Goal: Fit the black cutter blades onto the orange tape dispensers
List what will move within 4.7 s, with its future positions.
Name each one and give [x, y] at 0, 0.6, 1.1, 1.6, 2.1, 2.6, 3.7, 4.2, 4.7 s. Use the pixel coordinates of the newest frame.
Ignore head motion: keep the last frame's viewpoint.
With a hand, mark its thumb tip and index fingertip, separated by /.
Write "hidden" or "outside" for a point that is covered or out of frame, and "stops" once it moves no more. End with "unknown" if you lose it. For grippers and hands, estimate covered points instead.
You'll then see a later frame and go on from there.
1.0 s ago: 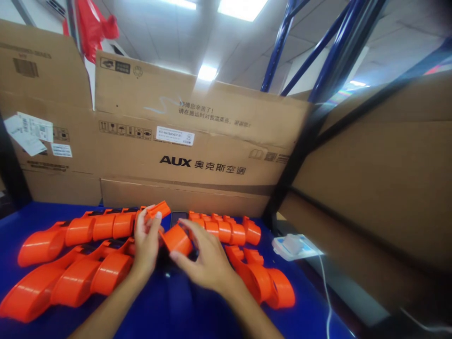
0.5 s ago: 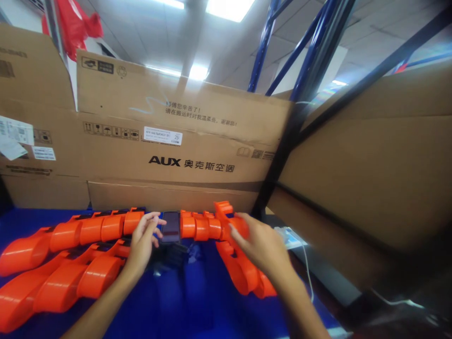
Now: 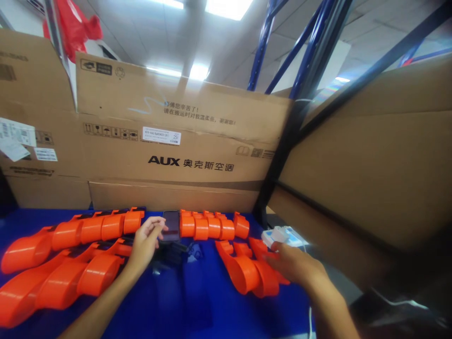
orange tape dispenser: [100, 272] [100, 272] [93, 266] [111, 259] [159, 246] [177, 249] [167, 264] [143, 253] [144, 252]
black cutter blade: hidden hidden hidden [130, 241] [170, 217] [180, 211] [169, 215] hidden hidden
left hand: [164, 222]/[165, 219] [170, 225]/[171, 227] [154, 260]/[162, 244] [95, 287]/[135, 258] [156, 266]/[181, 240] [171, 220]/[169, 205] [168, 222]/[171, 220] [142, 210]/[147, 223] [145, 211]/[148, 225]
right hand: [265, 250]/[272, 248] [189, 214]/[189, 226] [184, 222]/[183, 231] [186, 223]/[185, 232] [177, 229]/[179, 214] [182, 223]/[177, 218] [178, 233]/[174, 237] [173, 239]/[172, 236] [166, 261]/[167, 263]

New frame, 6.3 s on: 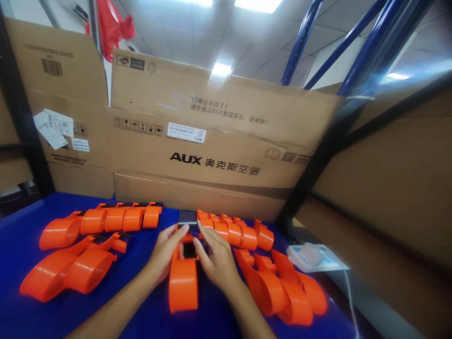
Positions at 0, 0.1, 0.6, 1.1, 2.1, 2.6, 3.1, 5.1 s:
blue plastic flap: hidden hidden hidden hidden [197, 240] [214, 232] hidden hidden
right hand: [198, 241]/[196, 220] [199, 242]/[195, 220] [202, 245]/[195, 224] [202, 245]/[196, 224] [201, 243]/[196, 232] [215, 233]/[211, 235] [217, 244]/[215, 240] [197, 248]/[196, 247]

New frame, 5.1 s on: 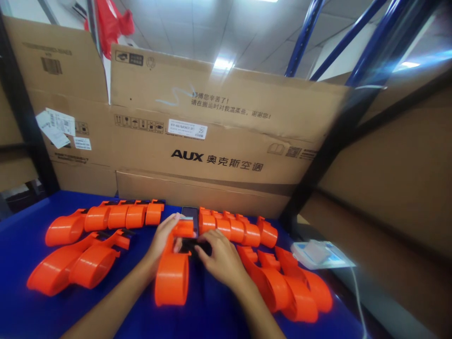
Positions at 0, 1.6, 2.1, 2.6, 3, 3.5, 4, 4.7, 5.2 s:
orange tape dispenser: hidden hidden [168, 239] [185, 228] [189, 219] [174, 217] [173, 221] stops
orange tape dispenser: [153, 214] [153, 214] [153, 214] [153, 214] [153, 214] hidden hidden [156, 216] [160, 205]
right hand: [199, 245]/[199, 244] [205, 230]/[204, 234] [192, 245]/[188, 241] [190, 249]/[189, 239] [200, 239]/[194, 230] [206, 233]/[203, 223] [205, 234]/[198, 231] [203, 236]/[196, 234] [202, 237]/[196, 237]

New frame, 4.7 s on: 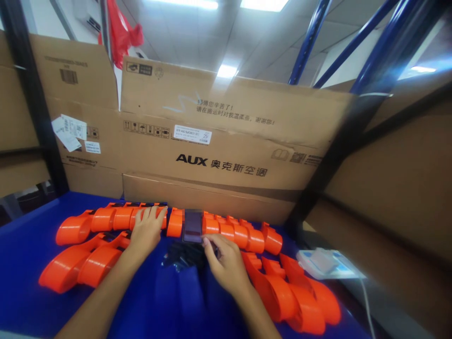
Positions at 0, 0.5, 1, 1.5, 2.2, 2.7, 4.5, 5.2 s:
orange tape dispenser: [161, 218] [165, 208] [204, 248] [200, 260] [196, 274] [198, 274] hidden [191, 286]
black cutter blade: hidden hidden [204, 213] [206, 215] [199, 224] [200, 225] hidden [194, 234]
left hand: [157, 224]/[167, 205] [167, 215]/[167, 192] [192, 259]/[208, 250] [187, 231]/[188, 214] [197, 231]/[197, 224] [197, 233]/[198, 223] unknown
right hand: [207, 240]/[200, 238] [206, 241]/[200, 240] [217, 228]/[213, 218] [211, 230]/[206, 222] [205, 239]/[197, 238] [209, 238]/[201, 246] [217, 247]/[214, 249] [207, 246]/[204, 233]

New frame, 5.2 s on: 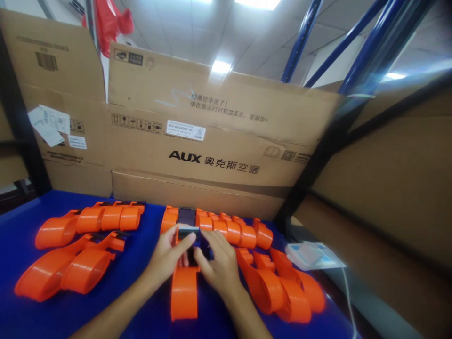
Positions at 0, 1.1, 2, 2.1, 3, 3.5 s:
orange tape dispenser: [184, 286] [179, 286] [184, 289] [182, 288] [174, 286] [175, 285]
blue plastic flap: [198, 242] hidden hidden hidden [225, 229] [217, 242]
left hand: [195, 233]/[194, 232] [188, 228]/[188, 234] [194, 233]/[191, 234] [193, 232]/[190, 233] [184, 224]/[188, 233] [185, 224]/[187, 231]
right hand: [201, 244]/[197, 230] [197, 244]/[193, 226] [201, 246]/[195, 227] [200, 246]/[194, 227] [224, 229]/[217, 229] [215, 239]/[211, 237]

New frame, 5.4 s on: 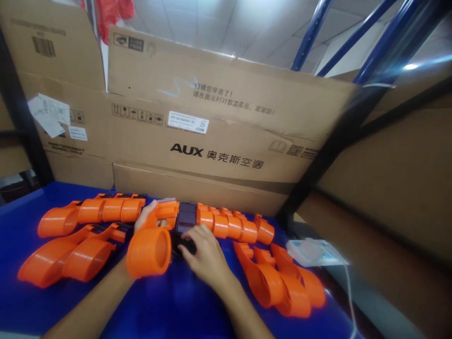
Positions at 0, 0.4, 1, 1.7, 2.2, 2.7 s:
orange tape dispenser: [150, 248] [167, 264] [183, 283] [163, 273] hidden hidden
black cutter blade: [167, 201] [184, 212] [195, 222] [203, 223] [188, 245] hidden
left hand: [162, 197]/[169, 197] [178, 214]/[183, 216] [193, 229]/[191, 223] [178, 218]/[180, 215] unknown
right hand: [183, 246]/[183, 240] [202, 226]/[199, 221] [202, 226]/[202, 226] [212, 224]/[211, 226] [196, 241]/[195, 244] [199, 240]/[196, 231]

